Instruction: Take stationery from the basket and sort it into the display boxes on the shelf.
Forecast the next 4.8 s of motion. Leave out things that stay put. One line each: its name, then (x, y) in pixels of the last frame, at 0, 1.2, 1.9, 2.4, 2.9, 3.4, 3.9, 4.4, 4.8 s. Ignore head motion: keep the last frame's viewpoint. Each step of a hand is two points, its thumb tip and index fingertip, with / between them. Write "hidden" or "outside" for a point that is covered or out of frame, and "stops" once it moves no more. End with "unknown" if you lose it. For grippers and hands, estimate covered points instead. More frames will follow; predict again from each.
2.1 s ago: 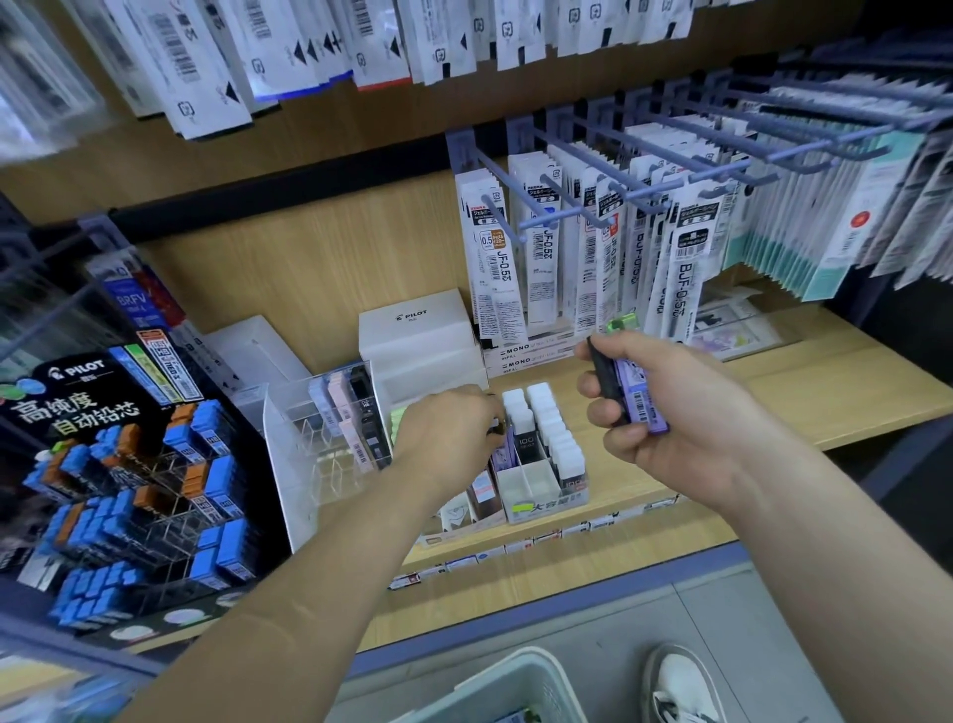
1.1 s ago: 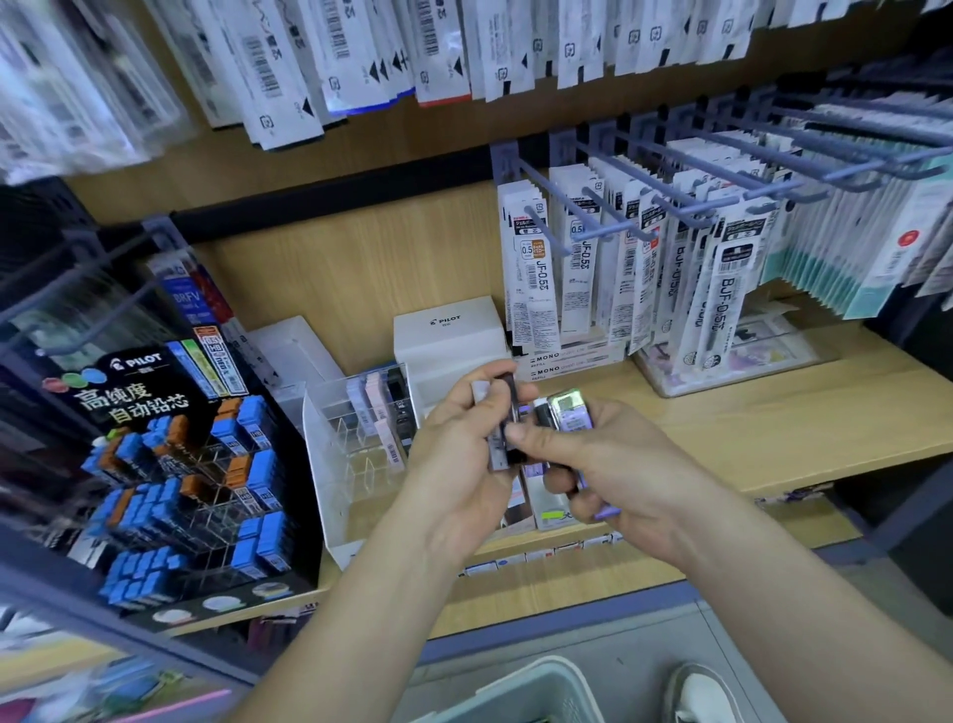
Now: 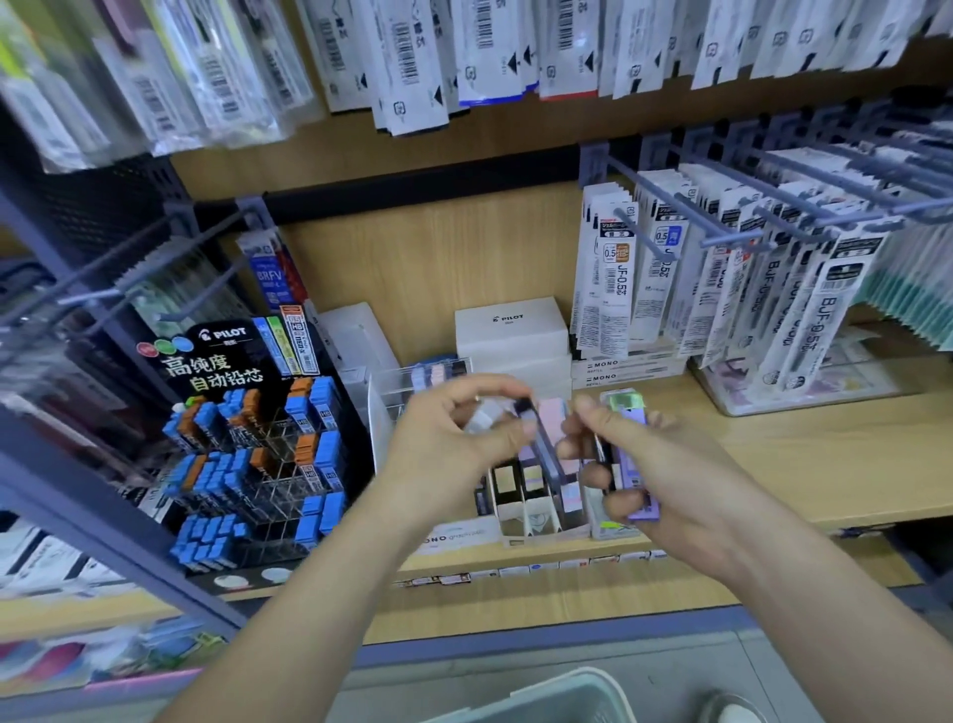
slim black lead case: (542, 444) (464, 485) (475, 488) stops
slim black lead case: (605, 447) (542, 425) (540, 438) (501, 442) (508, 421) (498, 421) (506, 421) (481, 421) (457, 399)
pale translucent lead case: (485, 416) (440, 449) (430, 464) (478, 432) (405, 383) (403, 390) (400, 393) (405, 402) hidden
purple lead case: (636, 462) (589, 450) (587, 457) (534, 462) (541, 449) (534, 448) (538, 446) (533, 464) (527, 463)
left hand: (534, 425)/(533, 392) (463, 463)/(464, 455) (450, 408)/(473, 427) (485, 405)/(507, 392) (383, 366)/(390, 353) (407, 371)/(411, 360) (390, 363)/(397, 356) (387, 371)/(396, 376) (434, 349)/(443, 364)
right hand: (563, 408)/(559, 432) (535, 418)/(514, 415) (530, 431)/(524, 428) (463, 465)/(483, 455) (499, 427)/(479, 419) (493, 436)/(467, 425) (497, 434)/(475, 420) (468, 422)/(465, 421) (468, 426)/(468, 412)

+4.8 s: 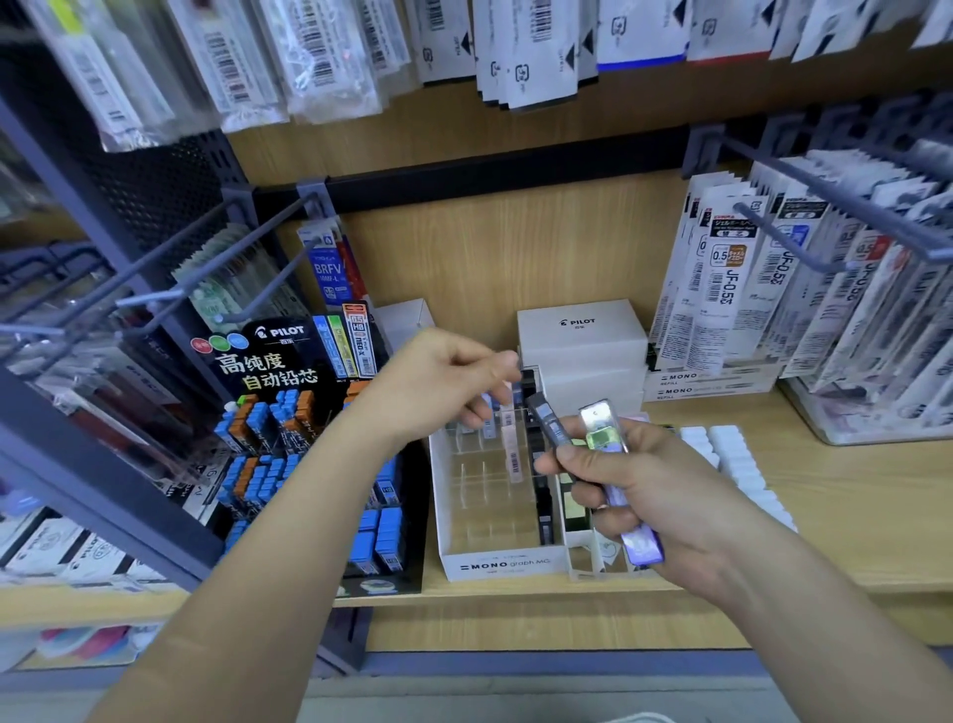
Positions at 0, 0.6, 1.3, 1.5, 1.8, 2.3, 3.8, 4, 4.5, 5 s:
slim black lead case: (551, 426) (536, 411) (528, 464) (540, 515) (542, 523) (549, 530) (547, 518) stops
purple lead case: (625, 504) (651, 486) (641, 465) (638, 450) (641, 443) (638, 448) (674, 452) (695, 489) (688, 501) (680, 497)
white-capped grey lead case: (599, 419) (639, 403) (664, 447) (673, 452) (680, 455) (678, 457) (814, 411) (830, 421) (831, 434) (809, 418)
left hand: (513, 361)/(521, 377) (507, 392)/(506, 384) (509, 440)/(508, 437) (534, 496)/(525, 493) (548, 510)/(536, 491) (561, 515)/(559, 510) (641, 411)/(657, 406) (695, 451)/(702, 448) (693, 465)/(694, 467) (699, 411)/(721, 418)
right hand: (553, 453)/(554, 437) (588, 434)/(577, 427) (620, 440)/(606, 415) (621, 436)/(599, 432) (627, 424)/(605, 424) (629, 443)/(610, 443) (774, 374)/(773, 369) (790, 383)/(791, 376) (793, 417)/(806, 406) (787, 399)/(774, 402)

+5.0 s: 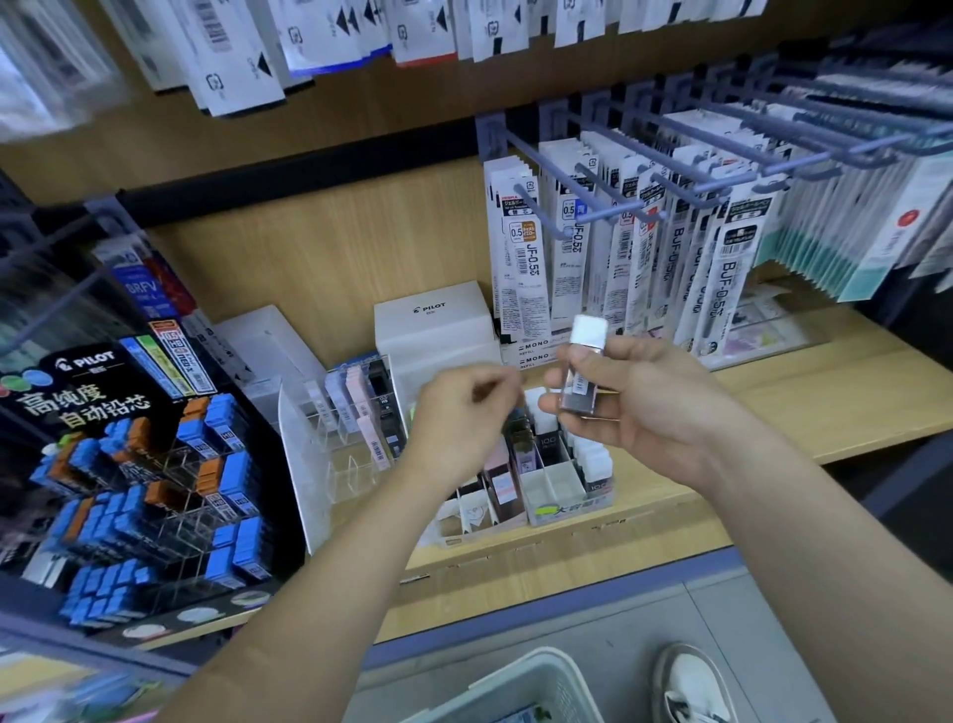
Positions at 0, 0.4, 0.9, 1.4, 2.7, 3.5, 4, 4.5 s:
white-capped grey lead case: (582, 365) (573, 372) (544, 418) (547, 418) hidden hidden hidden hidden
left hand: (512, 374)/(532, 377) (530, 349)/(544, 334) (545, 394)/(549, 397) (535, 408)/(535, 420) outside outside outside outside
right hand: (564, 352)/(555, 356) (553, 351)/(524, 385) (615, 393)/(602, 400) (614, 426)/(595, 430) outside/(513, 710) outside outside outside

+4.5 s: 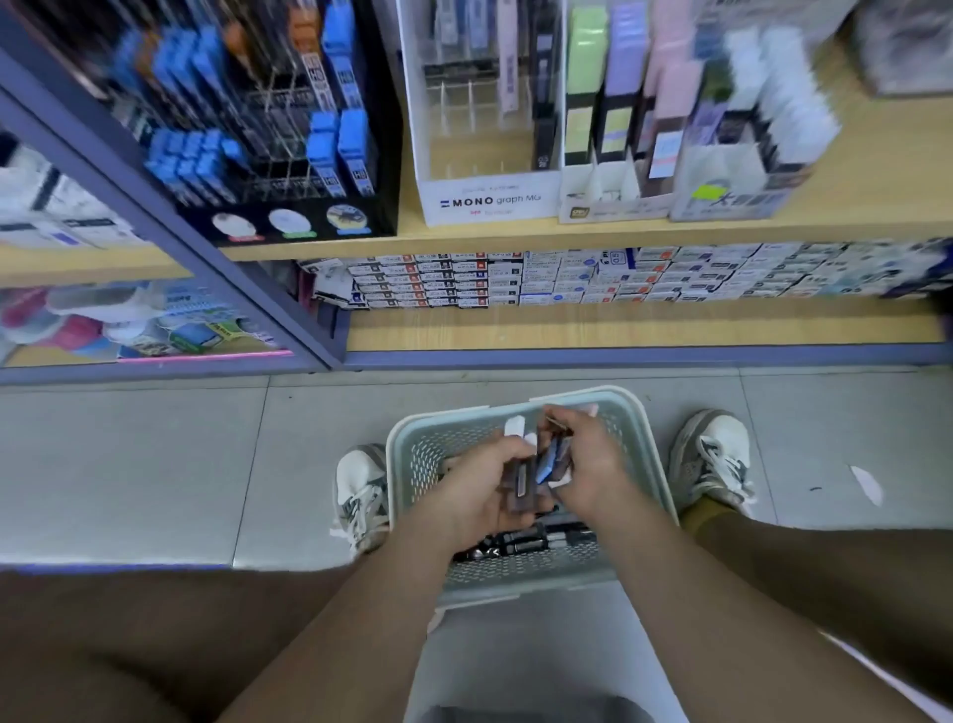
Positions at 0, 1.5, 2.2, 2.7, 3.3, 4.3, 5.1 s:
white-capped grey lead case: hidden hidden outside outside (829, 5) outside hidden
blue lead case: (548, 459) outside outside outside outside outside outside
pink-capped lead case: hidden hidden (885, 4) outside outside outside outside
left hand: (537, 451)/(543, 458) outside outside outside outside outside outside
right hand: (540, 413)/(541, 423) outside outside outside outside outside outside

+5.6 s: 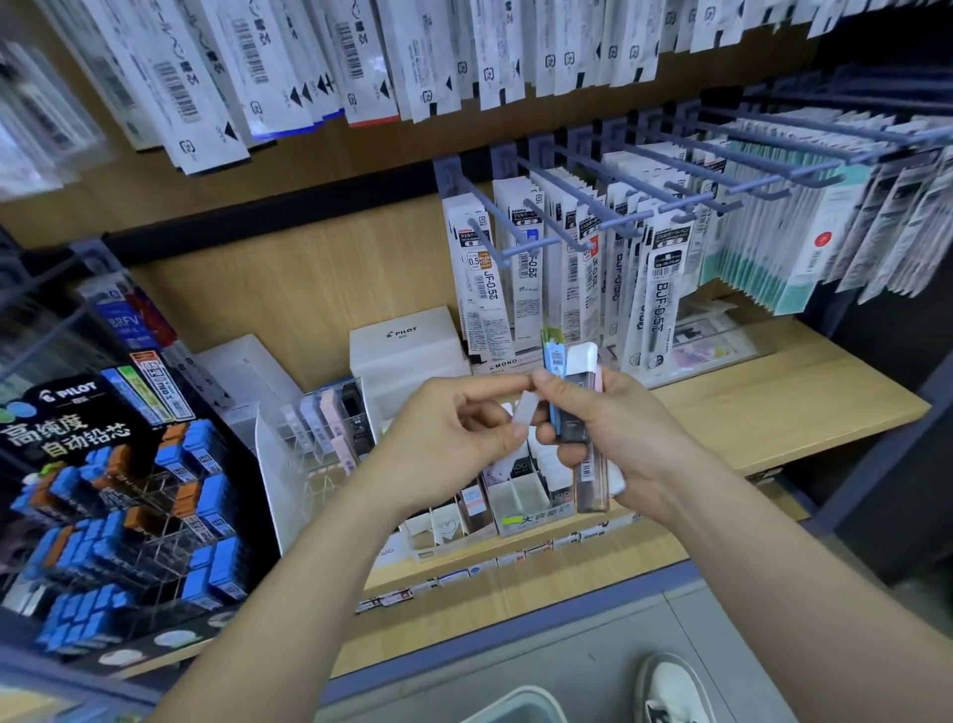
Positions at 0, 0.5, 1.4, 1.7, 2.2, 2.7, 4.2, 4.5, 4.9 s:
slim pale pink lead case: (523, 413) (295, 400) (284, 433) (289, 435) hidden hidden (293, 432) stops
blue lead case: (555, 380) (492, 397) (359, 437) (345, 440) (322, 428) (249, 429) (493, 490) stops
white-capped grey lead case: (578, 392) (516, 404) (387, 431) (383, 434) (365, 426) (404, 399) (509, 395) (500, 401) (462, 403)
pink-capped lead case: (591, 474) (542, 488) (414, 501) (409, 503) (390, 504) (448, 458) (580, 446) (574, 448) (571, 428)
white-capped grey lead case: (614, 476) (569, 483) (447, 489) (443, 492) (427, 494) (485, 460) (608, 463) (603, 465) (598, 436)
left hand: (525, 426)/(544, 375) (284, 383)/(282, 375) (276, 407)/(284, 399) (268, 409)/(280, 410) (317, 397)/(327, 379) (254, 396)/(264, 383) (479, 484)/(486, 475) (454, 389)/(474, 390) (437, 376)/(443, 371)
right hand: (531, 374)/(530, 387) (476, 377)/(469, 387) (351, 419)/(360, 425) (352, 439)/(355, 431) (334, 404)/(344, 426) (412, 383)/(391, 391) (525, 404)/(528, 399) (517, 416)/(518, 408) (536, 390)/(535, 374)

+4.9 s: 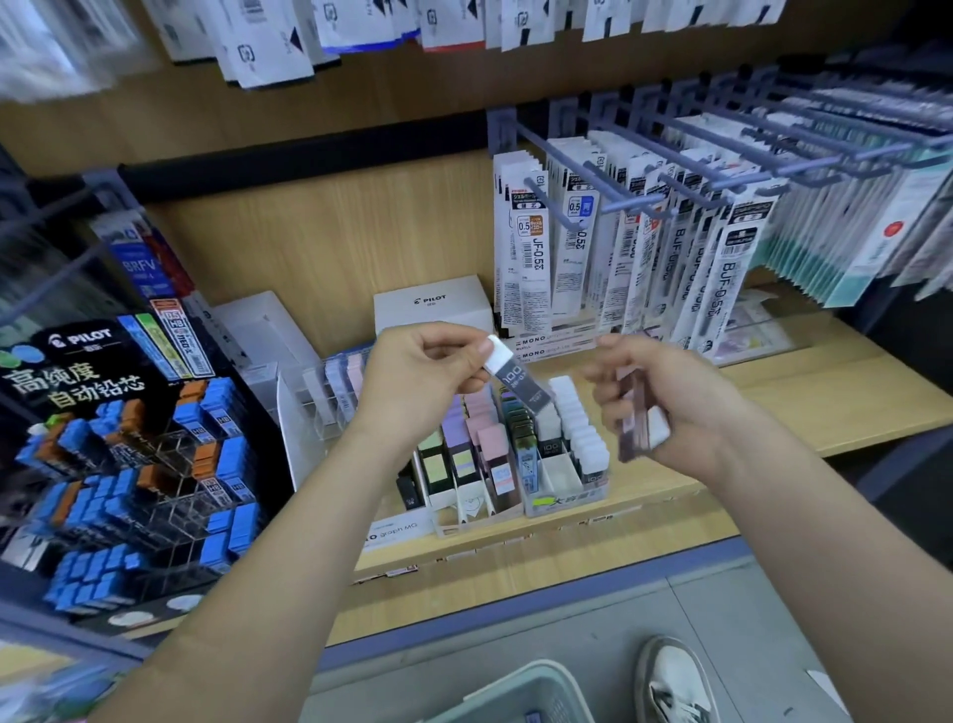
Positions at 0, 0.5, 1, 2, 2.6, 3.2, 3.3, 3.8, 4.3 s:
white-capped grey lead case: (517, 376) (554, 423) (556, 418) hidden (551, 438) (551, 438) (551, 438) hidden hidden
pink-capped lead case: (633, 410) (657, 370) (657, 379) (554, 409) (456, 424) (498, 476) stops
white-capped grey lead case: (655, 420) (670, 405) (655, 419) (611, 456) (589, 424) (613, 417) (611, 422) (598, 421) (527, 393)
left hand: (485, 346)/(493, 341) (556, 399)/(558, 395) (558, 413)/(547, 438) (493, 421)/(551, 383) (427, 375)/(434, 368) (507, 450)/(500, 439) (497, 440)/(498, 427) (496, 408)/(503, 422) (495, 396)/(497, 370)
right hand: (589, 368)/(588, 350) (638, 336)/(637, 325) (636, 320)/(613, 320) (530, 359)/(514, 386) (560, 402)/(540, 356) (578, 374)/(570, 376) (578, 369)/(565, 388) (566, 377)/(538, 385) (552, 381)/(541, 378)

